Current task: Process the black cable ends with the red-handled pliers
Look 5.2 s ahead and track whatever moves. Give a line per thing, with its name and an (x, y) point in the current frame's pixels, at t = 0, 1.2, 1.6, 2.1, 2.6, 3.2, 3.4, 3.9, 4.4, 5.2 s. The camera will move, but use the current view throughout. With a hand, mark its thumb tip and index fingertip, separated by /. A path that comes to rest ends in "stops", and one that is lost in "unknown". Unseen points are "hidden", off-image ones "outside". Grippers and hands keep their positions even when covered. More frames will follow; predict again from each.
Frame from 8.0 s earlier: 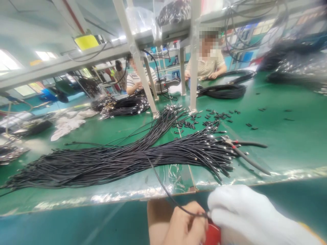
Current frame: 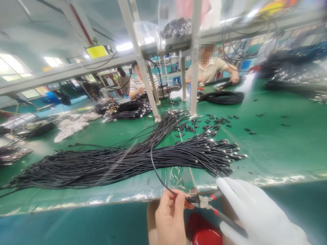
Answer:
red-handled pliers: hidden (212, 202) (211, 202) (215, 197) (211, 201) (211, 202) (210, 202) (210, 199) (214, 192) (211, 200)
single black cable: (156, 172) (156, 168) (153, 171) (151, 169) (167, 170) (176, 174) (175, 174) (172, 172) (163, 165) (163, 165)
left hand: (182, 189)/(183, 196) (188, 190)/(184, 192) (189, 192)/(185, 193) (179, 188)/(179, 188) (185, 194)/(186, 193) (191, 199)/(187, 204) (191, 199)/(186, 205) (188, 198)/(185, 204) (182, 187)/(180, 191) (184, 184)/(184, 188)

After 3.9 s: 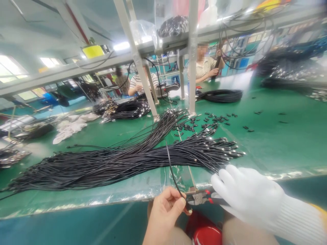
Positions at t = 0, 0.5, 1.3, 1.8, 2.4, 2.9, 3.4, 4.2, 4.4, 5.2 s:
red-handled pliers: (208, 197) (212, 190) (209, 198) (210, 199) (209, 194) (213, 194) (215, 196) (207, 189) (209, 189) (219, 190)
single black cable: (171, 171) (161, 164) (161, 164) (163, 164) (163, 163) (162, 163) (164, 165) (157, 169) (155, 169) (158, 168)
left hand: (187, 196)/(184, 202) (180, 186)/(179, 190) (183, 183)/(183, 187) (185, 185)/(185, 188) (186, 180)/(183, 184) (188, 183)/(187, 187) (193, 188)/(191, 188) (184, 184)/(187, 178) (182, 183)/(184, 178) (177, 182)/(182, 187)
right hand: (217, 188)/(224, 190) (223, 193)/(218, 179) (221, 199)/(220, 182) (219, 201)/(220, 196) (218, 194)/(221, 189) (220, 190)/(222, 188) (227, 195)/(224, 193) (223, 192)/(218, 186) unknown

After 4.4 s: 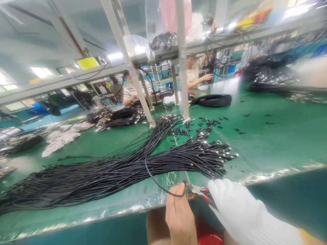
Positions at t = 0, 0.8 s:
red-handled pliers: (207, 194) (216, 194)
left hand: (180, 190)/(182, 185) (175, 189)/(180, 194)

